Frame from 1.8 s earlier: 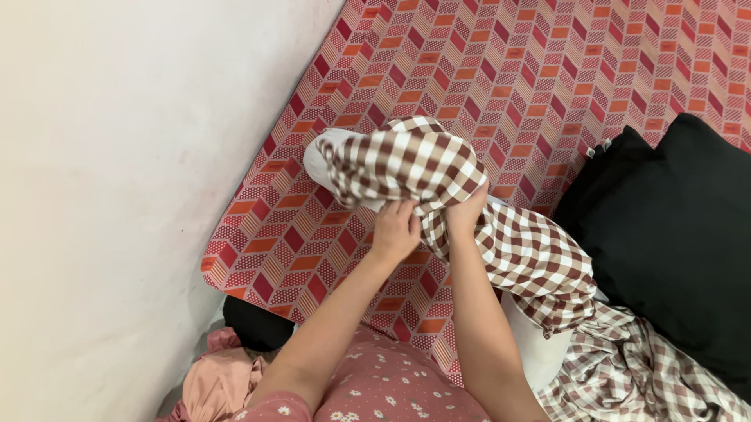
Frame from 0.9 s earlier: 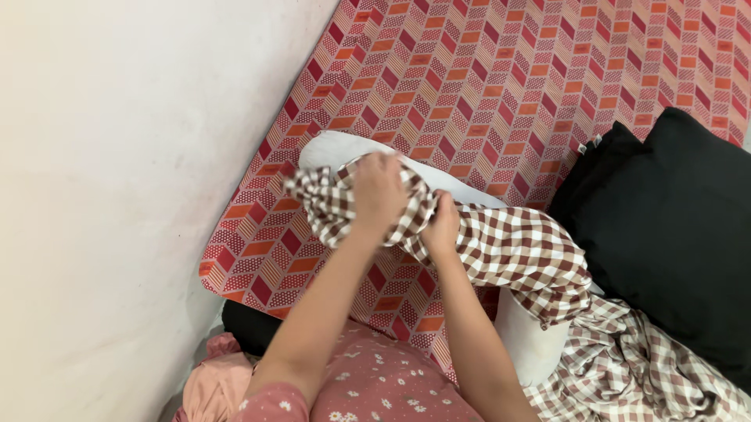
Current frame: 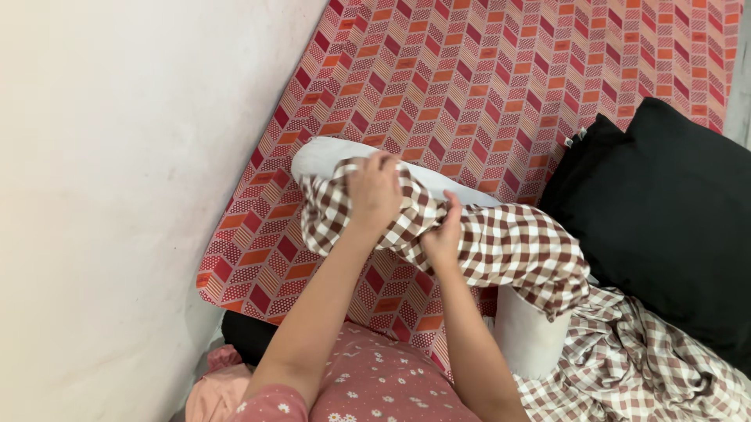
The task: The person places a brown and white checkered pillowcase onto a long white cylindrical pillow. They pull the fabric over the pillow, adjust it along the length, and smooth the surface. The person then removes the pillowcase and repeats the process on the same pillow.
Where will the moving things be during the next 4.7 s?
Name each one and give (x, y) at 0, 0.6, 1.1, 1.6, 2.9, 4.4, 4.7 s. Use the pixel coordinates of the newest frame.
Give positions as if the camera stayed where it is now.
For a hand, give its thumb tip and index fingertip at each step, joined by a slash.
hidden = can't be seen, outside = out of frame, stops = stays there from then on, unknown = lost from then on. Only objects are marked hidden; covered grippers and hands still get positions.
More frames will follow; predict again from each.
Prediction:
brown and white checkered pillowcase: (428, 223) (392, 187) (444, 167) (433, 209) (419, 171) (432, 200) (436, 203)
long white cylindrical pillow: (530, 336) (530, 334) (549, 339) (538, 327) stops
left hand: (395, 180)/(395, 164) (450, 192)/(458, 180) (389, 168)/(387, 157) (420, 191)/(410, 179) (425, 184)/(383, 157) (409, 194)/(408, 182) (408, 200)/(407, 191)
right hand: (429, 226)/(448, 192) (429, 192)/(428, 187) (499, 161)/(494, 148) (474, 193)/(466, 183) (444, 198)/(453, 171) (485, 186)/(486, 160) (498, 194)/(490, 181)

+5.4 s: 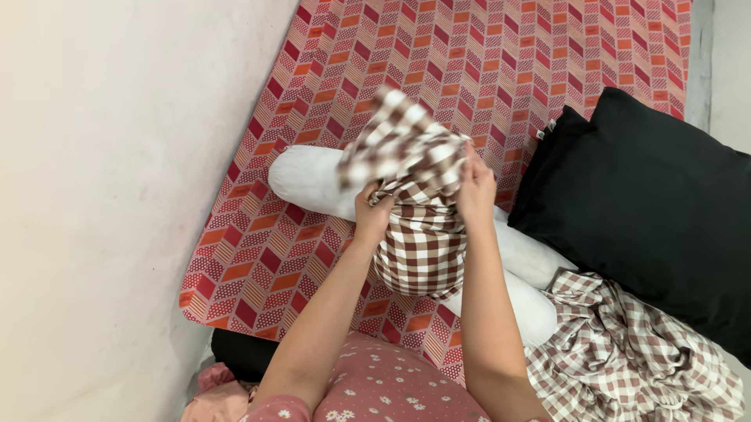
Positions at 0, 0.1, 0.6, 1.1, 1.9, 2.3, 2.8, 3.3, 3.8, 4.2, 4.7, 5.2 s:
brown and white checkered pillowcase: (420, 199) (422, 193) (419, 184) (434, 177) (430, 188) (457, 194) (443, 193) (442, 185) (428, 168) (433, 180) (428, 168) (461, 187)
left hand: (392, 197)/(390, 188) (389, 201)/(391, 192) (367, 189)/(378, 173) (379, 192)/(378, 173) (362, 174)/(371, 154) (398, 194)/(407, 182) (416, 182)/(425, 173) (426, 196)/(428, 174) (434, 212)/(440, 198) (420, 179)/(419, 154) (435, 207)/(447, 189) (418, 183)/(419, 180)
right hand: (465, 157)/(464, 146) (468, 165)/(460, 163) (435, 232)/(454, 195) (469, 213)/(477, 192) (471, 202)/(472, 183) (513, 202)/(514, 187) (479, 198)/(485, 185) (464, 200)/(468, 184) (459, 198)/(465, 186) (456, 212)/(466, 179) (457, 203)/(467, 185) (521, 201)/(524, 189)

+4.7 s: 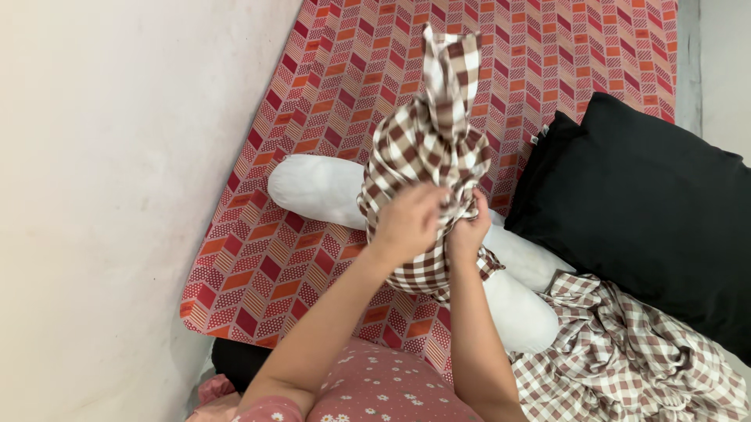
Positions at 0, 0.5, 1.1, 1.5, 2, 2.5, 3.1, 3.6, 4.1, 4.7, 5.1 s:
brown and white checkered pillowcase: (425, 173) (458, 192) (450, 192) (449, 176) (442, 174) (427, 202) (381, 191) (384, 189) (386, 196) (381, 215) (370, 215)
long white cylindrical pillow: (519, 312) (531, 316) (524, 315) (524, 316) (521, 316) (518, 328) (511, 323) (515, 321) (515, 322) (513, 335) (513, 337)
left hand: (432, 211)/(443, 193) (415, 188)/(416, 185) (434, 197)/(445, 184) (441, 200)/(443, 187) (441, 201)/(433, 191) (423, 187)/(379, 174) (347, 160)/(341, 164) (349, 161)/(340, 161) (364, 174)/(352, 170) (373, 195)/(337, 181) (354, 192)/(319, 191)
right hand: (456, 208)/(465, 189) (519, 204)/(522, 192) (474, 206)/(485, 187) (471, 206)/(484, 187) (465, 207)/(479, 193) (408, 235)/(411, 215) (381, 243)/(394, 239) (389, 247)/(407, 242) (405, 228)/(407, 224) (396, 221)/(408, 195) (389, 226)/(400, 189)

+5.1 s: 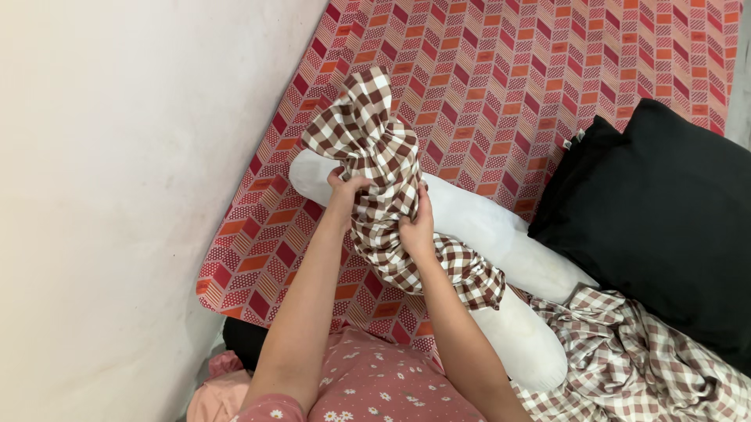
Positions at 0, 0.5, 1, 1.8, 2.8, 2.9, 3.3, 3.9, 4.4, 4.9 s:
brown and white checkered pillowcase: (387, 205) (388, 210) (386, 209) (389, 208) (402, 206) (402, 211) (394, 217) (444, 201) (432, 202) (412, 228)
long white cylindrical pillow: (522, 342) (520, 342) (520, 341) (525, 349) (528, 356) (528, 355) (534, 377) (448, 366) (445, 369) (453, 381)
left hand: (373, 180)/(337, 175) (390, 173)/(350, 171) (369, 169)/(348, 177) (372, 176)/(350, 178) (372, 183)/(374, 168) (373, 185)/(377, 171) (357, 178)/(365, 165) (422, 189)/(420, 183) (406, 185)/(431, 157) (390, 181)/(401, 167)
right hand: (405, 218)/(420, 181) (406, 229)/(407, 192) (402, 212)/(403, 205) (425, 220)/(422, 212) (442, 198)/(436, 189) (436, 206)/(433, 201) (439, 236)/(446, 184) (453, 201)/(472, 187) (437, 209)/(450, 206) (432, 278)/(468, 223)

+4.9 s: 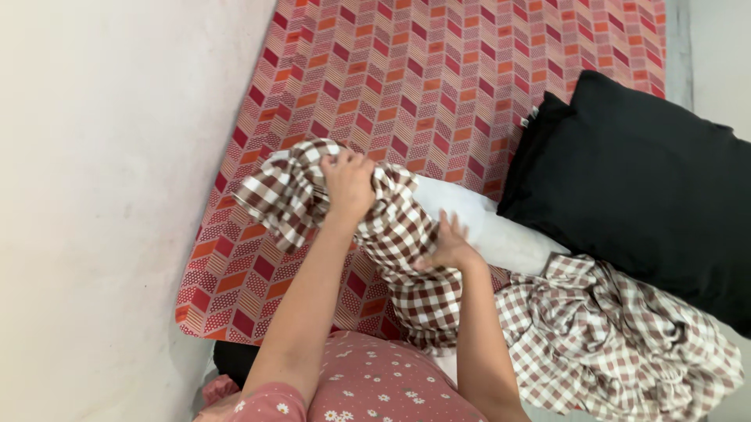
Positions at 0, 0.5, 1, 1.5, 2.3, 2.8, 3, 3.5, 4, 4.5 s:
brown and white checkered pillowcase: (390, 223) (382, 200) (369, 189) (359, 192) (385, 195) (383, 204) (381, 219) (379, 229) (380, 239) (373, 252)
long white cylindrical pillow: (447, 366) (497, 326) (517, 284) (500, 307) (500, 306) (496, 306) (499, 312) (500, 317) (504, 330) (503, 333)
left hand: (361, 179)/(371, 164) (321, 189)/(325, 174) (311, 208)/(307, 185) (311, 203)/(317, 181) (380, 198)/(375, 179) (374, 179)/(364, 169) (370, 209)/(367, 199) (381, 194)/(366, 188) (369, 219)/(367, 214) (370, 220)/(351, 211)
right hand: (417, 268)/(445, 210) (458, 226)/(460, 211) (426, 217)/(448, 172) (370, 204)/(364, 179) (412, 213)/(406, 193) (392, 234)/(399, 204) (388, 251)/(399, 197) (378, 264)/(389, 213) (387, 239)/(402, 213) (380, 265)/(394, 214)

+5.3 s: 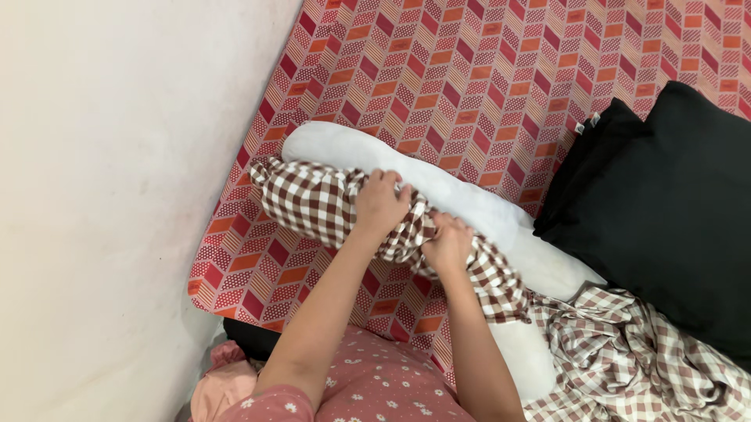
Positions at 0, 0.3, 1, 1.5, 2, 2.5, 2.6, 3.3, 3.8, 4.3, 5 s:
brown and white checkered pillowcase: (405, 229) (418, 191) (413, 196) (406, 185) (405, 183) (410, 180) (410, 180) (413, 184) (420, 193) (418, 202) (420, 209)
long white cylindrical pillow: (523, 358) (524, 334) (521, 339) (519, 337) (519, 338) (530, 319) (530, 317) (526, 329) (531, 335) (535, 339) (537, 339)
left hand: (408, 187)/(398, 181) (422, 180)/(402, 162) (406, 188)/(402, 181) (413, 196)/(413, 188) (409, 198)/(408, 188) (405, 208)/(400, 206) (415, 209)/(410, 207) (418, 203)/(416, 196) (414, 200)/(415, 189) (396, 208)/(412, 177) (398, 221)/(415, 181)
right hand: (434, 239)/(430, 220) (443, 221)/(442, 199) (427, 222)/(431, 201) (427, 214)/(434, 187) (421, 203)/(432, 185) (442, 195)/(447, 187) (445, 193)/(450, 184) (443, 220)/(439, 192) (430, 236)/(447, 191) (456, 243)/(456, 228) (454, 241)/(454, 228)

